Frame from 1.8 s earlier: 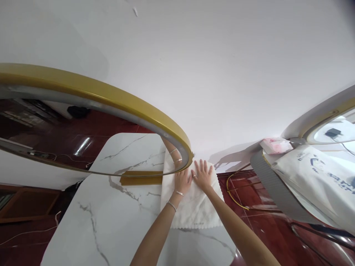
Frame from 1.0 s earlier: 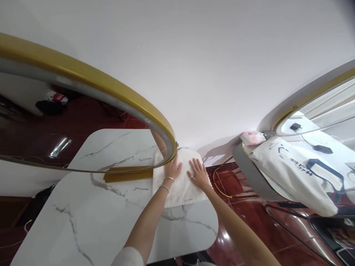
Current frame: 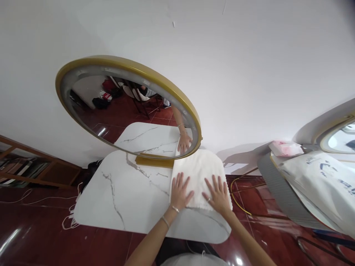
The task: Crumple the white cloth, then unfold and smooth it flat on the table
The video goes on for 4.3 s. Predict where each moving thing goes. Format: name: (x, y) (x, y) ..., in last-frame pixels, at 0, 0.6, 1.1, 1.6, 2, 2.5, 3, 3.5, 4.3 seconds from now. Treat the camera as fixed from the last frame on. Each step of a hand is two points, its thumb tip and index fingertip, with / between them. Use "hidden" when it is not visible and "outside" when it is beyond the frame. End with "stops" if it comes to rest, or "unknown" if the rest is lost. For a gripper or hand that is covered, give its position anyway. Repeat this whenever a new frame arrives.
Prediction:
white cloth: (199, 180) (190, 198) (188, 199) (158, 196) (144, 196) (151, 193) (123, 194) (111, 190) (125, 179)
left hand: (191, 191)/(190, 177) (180, 214)/(179, 199) (178, 175)/(174, 163) (153, 172)/(150, 162) (156, 174)/(162, 166) (175, 179)/(179, 167) (149, 178)/(154, 166) (129, 170)/(132, 161) (125, 158)/(125, 152)
right hand: (204, 192)/(205, 179) (195, 216)/(197, 197) (193, 220)/(195, 201) (163, 217)/(164, 198) (149, 217)/(152, 197) (152, 220)/(158, 198) unknown

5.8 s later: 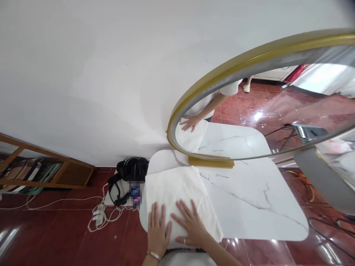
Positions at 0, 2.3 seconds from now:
white cloth: (179, 203) (267, 125)
left hand: (168, 219)/(165, 205) (245, 22)/(255, 34)

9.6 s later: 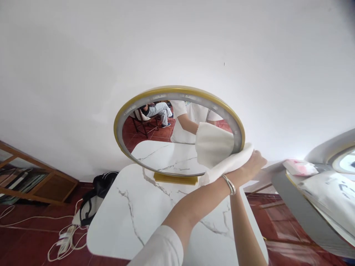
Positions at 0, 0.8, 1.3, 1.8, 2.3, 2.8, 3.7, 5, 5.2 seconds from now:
white cloth: (229, 163) (193, 242) (171, 253) (173, 250) (203, 237) (246, 216) (252, 222) (228, 229) (224, 222)
left hand: (253, 163)/(257, 168) (189, 221)/(199, 223) (145, 220)/(146, 226) (149, 225)/(139, 228) (167, 205)/(164, 209) (187, 200)/(180, 196) (202, 193)/(193, 192) (198, 191)/(201, 185) (202, 196)/(202, 184)

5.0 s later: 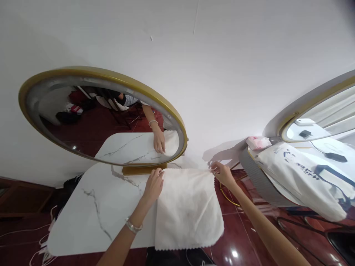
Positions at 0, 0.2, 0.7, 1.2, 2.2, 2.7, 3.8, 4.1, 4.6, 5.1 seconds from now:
white cloth: (187, 207) (188, 201) (186, 193) (185, 186) (188, 189) (188, 183) (183, 203) (166, 205) (149, 207) (137, 210)
left hand: (163, 179)/(166, 173) (170, 182)/(170, 172) (176, 170)/(170, 163) (179, 167)/(178, 160) (183, 199)/(180, 183) (184, 192)/(181, 178) (168, 181)/(163, 170) (154, 182)/(149, 172) (155, 185)/(161, 175) (159, 186)/(158, 173)
right hand: (215, 169)/(212, 168) (203, 174)/(202, 166) (185, 172)/(187, 162) (184, 165)/(186, 157) (197, 186)/(199, 173) (200, 185)/(201, 173) (190, 215)/(190, 199) (173, 229)/(170, 208) (153, 227)/(151, 208) (138, 236)/(140, 212)

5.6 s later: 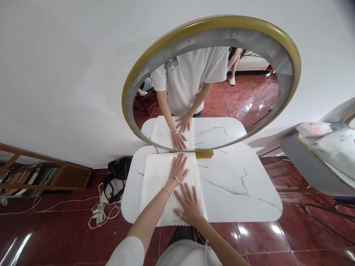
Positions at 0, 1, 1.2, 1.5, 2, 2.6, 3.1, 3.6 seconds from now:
white cloth: (171, 188) (155, 189) (154, 191) (154, 190) (158, 172) (156, 181) (157, 172) (152, 192)
left hand: (187, 169)/(187, 157) (174, 171)/(173, 159) (169, 170)/(169, 159) (162, 169)/(160, 159) (161, 151)/(162, 145) (152, 167)/(150, 158) (148, 158)/(150, 152) (142, 209)/(137, 195)
right hand: (175, 210)/(175, 191) (158, 211)/(157, 193) (161, 199)/(163, 184) (162, 171)/(165, 161) (164, 152)/(168, 146) (166, 166)/(165, 155) (157, 159)/(156, 157) (144, 207)/(141, 191)

